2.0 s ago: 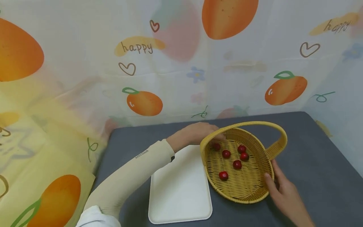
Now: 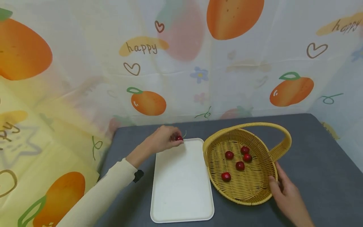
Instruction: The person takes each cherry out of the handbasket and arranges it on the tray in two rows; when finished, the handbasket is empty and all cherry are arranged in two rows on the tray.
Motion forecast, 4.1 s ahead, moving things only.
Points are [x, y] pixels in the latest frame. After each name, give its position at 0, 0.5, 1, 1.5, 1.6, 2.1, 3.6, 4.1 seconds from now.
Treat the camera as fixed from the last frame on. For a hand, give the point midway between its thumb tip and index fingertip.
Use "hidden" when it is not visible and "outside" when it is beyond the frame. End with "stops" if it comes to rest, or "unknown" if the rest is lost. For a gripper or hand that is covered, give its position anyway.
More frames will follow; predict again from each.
red cherry: [179, 139] [163, 150] [164, 150] [163, 150] [163, 150] [163, 150] [168, 154] [167, 153]
left hand: [179, 142] [165, 152] [164, 153] [164, 153] [165, 153] [164, 151] [165, 157] [167, 155]

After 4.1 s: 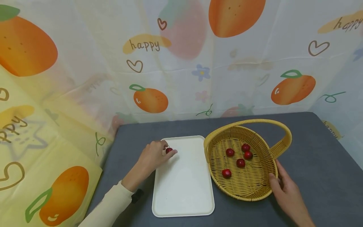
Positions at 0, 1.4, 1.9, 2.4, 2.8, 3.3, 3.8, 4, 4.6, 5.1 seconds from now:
red cherry: [226, 173] [226, 173] [230, 173] [232, 173] [233, 173] [195, 189] [180, 160] [178, 154] [179, 149] [180, 149]
left hand: [169, 151] [226, 173] [225, 175] [225, 171] [228, 174] [193, 189] [178, 161] [177, 155] [177, 149] [177, 150]

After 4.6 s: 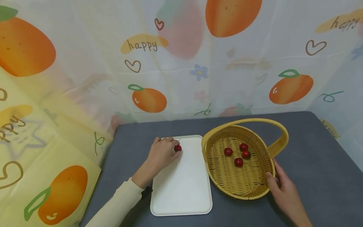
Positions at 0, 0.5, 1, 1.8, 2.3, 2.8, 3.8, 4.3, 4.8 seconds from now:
red cherry: [238, 162] [238, 162] [238, 162] [238, 162] [238, 162] [238, 162] hidden hidden [249, 164]
left hand: [175, 148] [176, 149] [176, 149] [180, 148] [199, 168] [232, 166] [242, 163] stops

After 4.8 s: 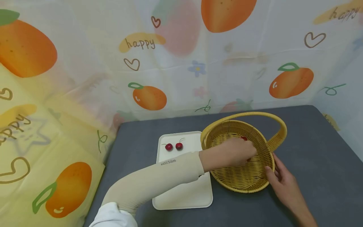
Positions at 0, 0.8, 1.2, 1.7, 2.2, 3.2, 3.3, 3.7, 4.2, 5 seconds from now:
red cherry: [248, 159] [223, 207] [196, 195] [190, 160] [192, 148] stops
left hand: [242, 160] [218, 207] [192, 197] [186, 161] [188, 150] [188, 147] [188, 147] [188, 146] [188, 145] [188, 156]

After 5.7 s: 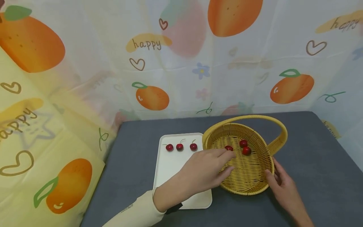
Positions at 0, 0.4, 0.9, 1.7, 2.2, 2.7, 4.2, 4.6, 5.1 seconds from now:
red cherry: [229, 148] hidden hidden hidden hidden hidden [167, 165] stops
left hand: [230, 163] [243, 149] [234, 149] [232, 150] [237, 154] [224, 170] [167, 165] [169, 166] [170, 164]

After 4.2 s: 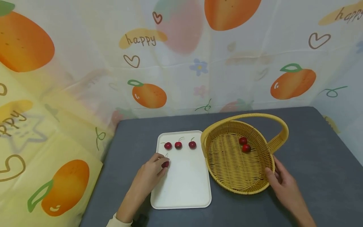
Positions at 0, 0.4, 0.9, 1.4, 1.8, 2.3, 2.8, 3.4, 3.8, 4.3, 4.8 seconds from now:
left hand: [165, 165] [167, 165] [168, 163] [170, 161] [175, 163] [198, 166] [236, 156] [247, 150] stops

